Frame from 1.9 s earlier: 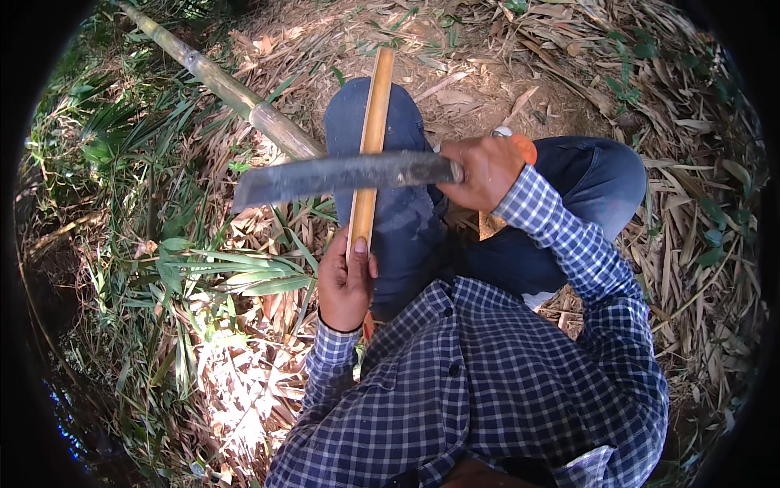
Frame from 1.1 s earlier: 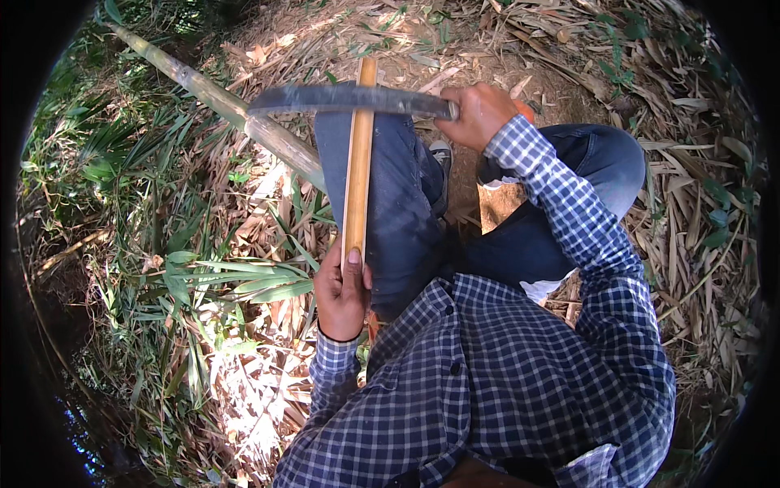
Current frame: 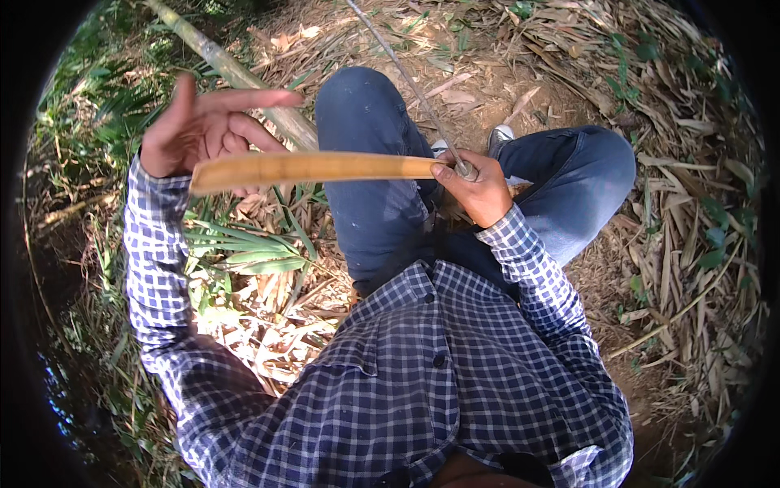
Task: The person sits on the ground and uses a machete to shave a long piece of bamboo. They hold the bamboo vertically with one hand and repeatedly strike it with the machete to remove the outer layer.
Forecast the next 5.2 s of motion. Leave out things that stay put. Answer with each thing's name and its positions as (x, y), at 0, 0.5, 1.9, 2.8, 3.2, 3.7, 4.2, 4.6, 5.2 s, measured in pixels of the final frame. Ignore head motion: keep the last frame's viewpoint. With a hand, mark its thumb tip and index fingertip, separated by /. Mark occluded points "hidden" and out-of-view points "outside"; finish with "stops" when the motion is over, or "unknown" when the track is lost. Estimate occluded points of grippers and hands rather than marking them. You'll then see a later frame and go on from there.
machete with orange handle: (414, 88) (436, 109) (381, 100) (377, 107) (376, 132) (379, 87) (382, 90) (391, 63) (395, 52)
split bamboo strip: (314, 167) (380, 54) (359, 115) (360, 118) stops
left hand: (189, 98)/(284, 105) (400, 144)/(416, 140) (353, 179)/(374, 177) (357, 187)/(377, 186) (356, 195)/(377, 193) (352, 196)/(373, 195) (347, 202)/(370, 202) (349, 203)/(370, 204) (348, 205)/(366, 210)
right hand: (433, 168)/(437, 164) (415, 157)/(405, 163) (437, 132)/(441, 119) (429, 128)/(435, 116) (429, 131)/(433, 119) (431, 113)/(437, 104) (436, 100)/(443, 93) (440, 87)/(442, 79) (441, 78)/(446, 72)

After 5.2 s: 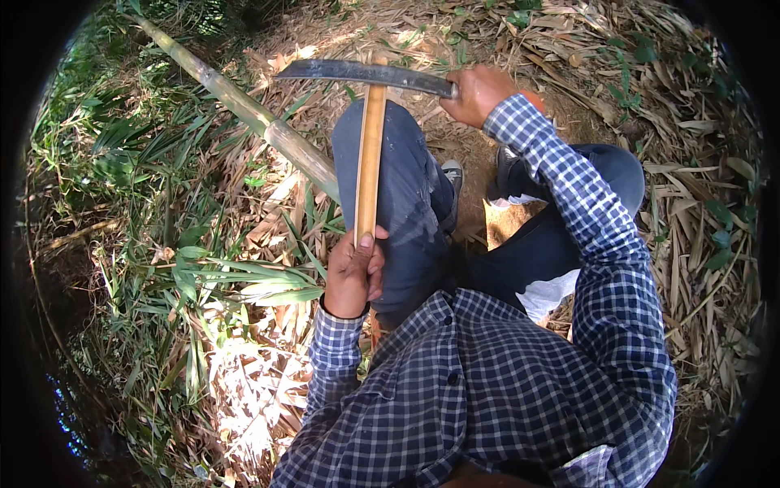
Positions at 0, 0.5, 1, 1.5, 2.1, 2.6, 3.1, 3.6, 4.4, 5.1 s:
machete with orange handle: (402, 78) (404, 101) (393, 183) (400, 87) (387, 183) (395, 178) (391, 149) (408, 84) (386, 198) (386, 182)
left hand: (365, 237)/(383, 240) (365, 232)/(383, 230) (369, 228)/(379, 216) (369, 236)/(381, 223) (365, 224)/(388, 220) (367, 230)/(390, 227) (364, 243)/(388, 238) (365, 252)/(389, 248) (367, 222)/(381, 223) (360, 229)/(380, 233)
right hand: (449, 103)/(453, 95) (464, 134)/(468, 122) (450, 179)/(455, 164) (450, 119)/(452, 110) (445, 195)/(450, 176) (447, 178)/(452, 164) (447, 157)/(448, 143) (451, 122)/(453, 109) (446, 217)/(452, 197) (444, 195)/(445, 177)

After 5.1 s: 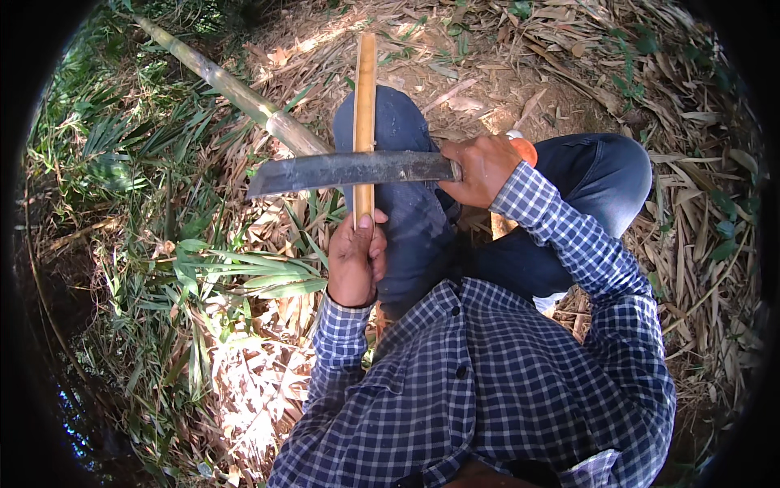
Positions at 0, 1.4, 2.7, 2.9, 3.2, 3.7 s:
machete with orange handle: (388, 167) (398, 103) (385, 203) (385, 157) (389, 132) (388, 142)
split bamboo strip: (363, 134) (369, 145) (378, 134) (377, 136) (375, 148) (373, 154)
left hand: (361, 214)/(382, 218) (361, 242)/(380, 246) (369, 221)/(387, 219) (368, 224)/(386, 221) (369, 230)/(387, 227) (369, 244)/(384, 238)
right hand: (447, 180)/(448, 161) (444, 123)/(446, 110) (443, 205)/(447, 184) (442, 173)/(451, 157) (445, 152)/(449, 140) (444, 151)/(443, 135)

